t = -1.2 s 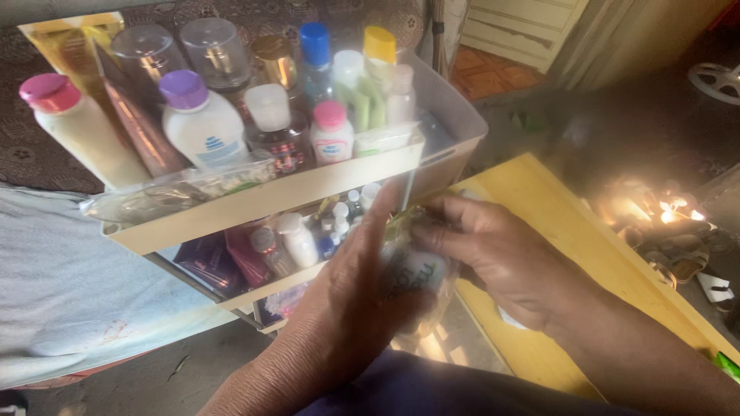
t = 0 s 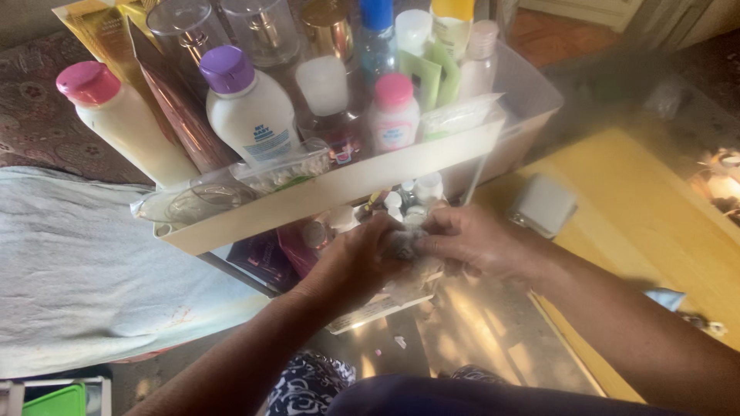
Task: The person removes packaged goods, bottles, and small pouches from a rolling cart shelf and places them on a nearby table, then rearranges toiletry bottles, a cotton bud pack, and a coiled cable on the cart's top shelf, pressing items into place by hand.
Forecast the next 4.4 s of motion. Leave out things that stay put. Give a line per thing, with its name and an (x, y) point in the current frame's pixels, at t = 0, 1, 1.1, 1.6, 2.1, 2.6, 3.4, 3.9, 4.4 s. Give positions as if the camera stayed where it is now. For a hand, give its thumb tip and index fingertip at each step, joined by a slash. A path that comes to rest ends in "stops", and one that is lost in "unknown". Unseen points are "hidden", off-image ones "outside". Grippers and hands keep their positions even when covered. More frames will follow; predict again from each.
small clear bottle with green lettering: (401, 246) (361, 201) (360, 201) hidden hidden hidden hidden hidden hidden
left hand: (406, 269)/(395, 242) (370, 261)/(365, 241) (366, 260)/(359, 240) (359, 248)/(359, 222) (347, 243)/(356, 222) (359, 241)/(359, 196) (345, 235)/(345, 199) (352, 239)/(345, 197) (352, 242)/(345, 196)
right hand: (417, 241)/(417, 244) (366, 208)/(365, 202) (367, 210)/(367, 210) (365, 213)/(374, 216) (356, 209)/(365, 211) (359, 217)/(363, 217) (363, 208)/(370, 215) (355, 216)/(357, 217) (353, 214)/(352, 214)

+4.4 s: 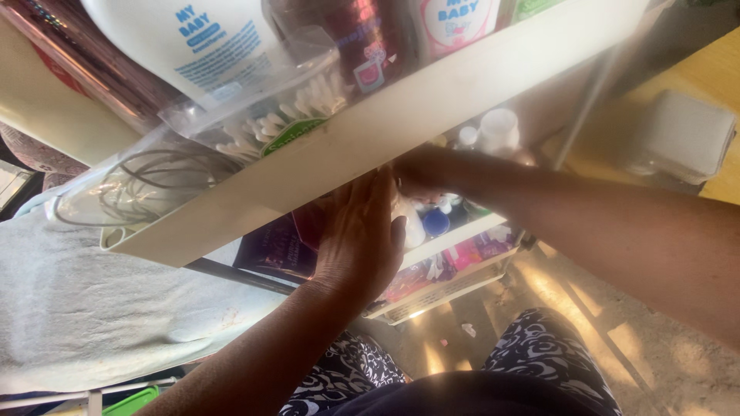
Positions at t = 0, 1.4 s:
left hand: (400, 219)/(384, 158) outside
right hand: (397, 186)/(396, 187) outside

